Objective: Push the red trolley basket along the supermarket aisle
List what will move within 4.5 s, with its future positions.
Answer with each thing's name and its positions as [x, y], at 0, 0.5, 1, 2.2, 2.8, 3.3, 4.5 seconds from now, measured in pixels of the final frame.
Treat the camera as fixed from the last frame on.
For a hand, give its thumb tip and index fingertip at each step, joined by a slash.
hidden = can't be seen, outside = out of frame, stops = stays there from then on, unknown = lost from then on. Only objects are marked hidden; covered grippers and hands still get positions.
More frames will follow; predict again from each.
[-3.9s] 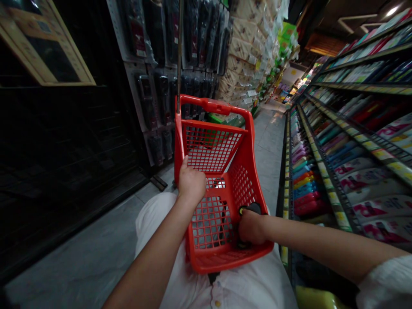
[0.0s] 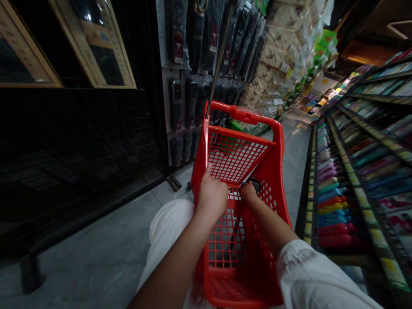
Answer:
red shopping trolley: [239, 203] [242, 202] [239, 201] [235, 185] [237, 183] [238, 171] [245, 168]
grey and yellow cleaning cloth: hidden hidden [269, 216] [278, 172] [270, 178] [242, 195] [270, 170]
left hand: [229, 189]/[222, 192] [231, 189]/[220, 190] [229, 188]/[220, 188] [213, 160]/[213, 158] [216, 151]/[220, 145] [195, 179]/[191, 161] [200, 163]/[199, 151]

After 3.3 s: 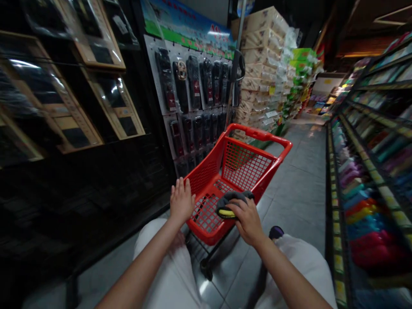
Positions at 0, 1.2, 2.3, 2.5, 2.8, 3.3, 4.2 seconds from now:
red shopping trolley: [227, 183] [236, 179] [234, 176] [231, 175] [231, 176] [224, 172] [224, 173]
grey and yellow cleaning cloth: [232, 204] [258, 179] [291, 164] [286, 168] [310, 158] [306, 160] [299, 165]
left hand: [192, 194]/[188, 180] [197, 180]/[196, 171] [219, 191]/[211, 201] [213, 191]/[204, 200] [220, 193]/[207, 199] [251, 179]/[236, 185] [258, 175]/[242, 182]
right hand: [238, 216]/[226, 205] [256, 185]/[250, 182] [290, 172]/[281, 165] [292, 175]/[279, 168] [312, 166]/[302, 155] [309, 161]/[304, 158] [297, 162]/[297, 157]

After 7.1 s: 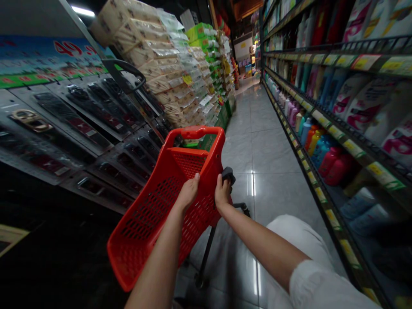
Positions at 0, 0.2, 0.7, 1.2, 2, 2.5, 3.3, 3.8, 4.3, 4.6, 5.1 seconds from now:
red shopping trolley: [173, 203] [171, 203] [178, 196] [183, 187] [183, 189] [176, 195] [169, 202] stops
grey and yellow cleaning cloth: [227, 178] [222, 168] [227, 175] [230, 187] [230, 197] [216, 164] [211, 163] [209, 166] [203, 169] [206, 169] [200, 177]
left hand: [201, 173]/[201, 189] [202, 173]/[198, 188] [202, 167]/[196, 183] [200, 168]/[194, 182] [201, 169]/[194, 182] [199, 167]/[196, 182] [195, 167]/[208, 176] [184, 165]/[208, 177] [180, 167]/[208, 177] [181, 167]/[209, 177] [190, 190]/[200, 189]
right hand: [221, 175]/[221, 172] [213, 173]/[213, 166] [222, 175]/[222, 174] [226, 188]/[225, 184] [230, 194]/[228, 192] [211, 166]/[212, 159] [206, 172]/[206, 158] [212, 177]/[205, 164] [211, 175]/[196, 169] [213, 175]/[198, 168] [208, 181]/[193, 177]

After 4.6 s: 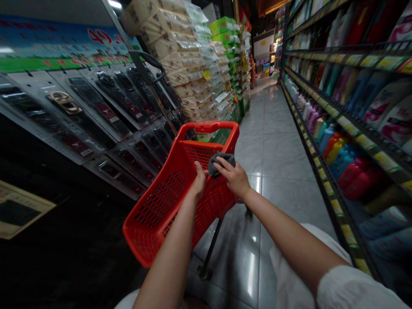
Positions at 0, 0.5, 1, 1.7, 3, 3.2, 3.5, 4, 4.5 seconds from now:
red shopping trolley: [184, 193] [184, 193] [184, 192] [185, 187] [187, 185] stops
grey and yellow cleaning cloth: [221, 164] [213, 172] [219, 164] [223, 169] [213, 183] [217, 177] [225, 160] [229, 159] [232, 165]
left hand: [197, 159]/[223, 173] [205, 183]/[213, 184] [206, 181]/[215, 185] [200, 195]/[205, 177] [202, 187]/[206, 175] [201, 189]/[204, 175] stops
right hand: [227, 171]/[212, 162] [221, 177]/[207, 171] [225, 174]/[210, 165] [225, 179]/[217, 166] [215, 191]/[206, 183] [218, 187]/[208, 179] [226, 169]/[219, 159] [231, 169]/[222, 159] [235, 173]/[226, 164]

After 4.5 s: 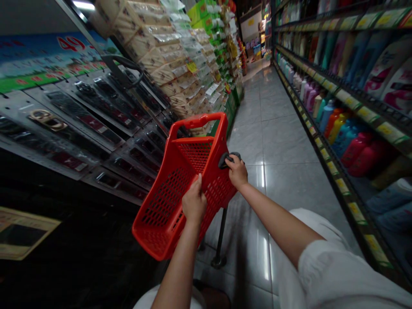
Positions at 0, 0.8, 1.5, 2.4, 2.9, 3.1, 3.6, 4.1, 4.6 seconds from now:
red shopping trolley: [183, 185] [184, 181] [186, 180] [188, 178] [189, 181] [189, 180] [190, 181] [191, 177] [192, 177]
grey and yellow cleaning cloth: [229, 160] [215, 174] [226, 176] [230, 177] [229, 190] [226, 196] [225, 187] [223, 176] [222, 165]
left hand: [199, 191]/[201, 174] [199, 184]/[200, 170] [198, 186]/[199, 170] [199, 183]/[199, 168] [201, 182]/[201, 167] [202, 181]/[201, 166] [203, 182]/[202, 167] [205, 183]/[207, 167] [207, 187]/[207, 173]
right hand: [232, 167]/[223, 160] [218, 180]/[209, 178] [227, 180]/[223, 172] [230, 177]/[230, 168] [229, 190]/[228, 184] [226, 192]/[224, 187] unknown

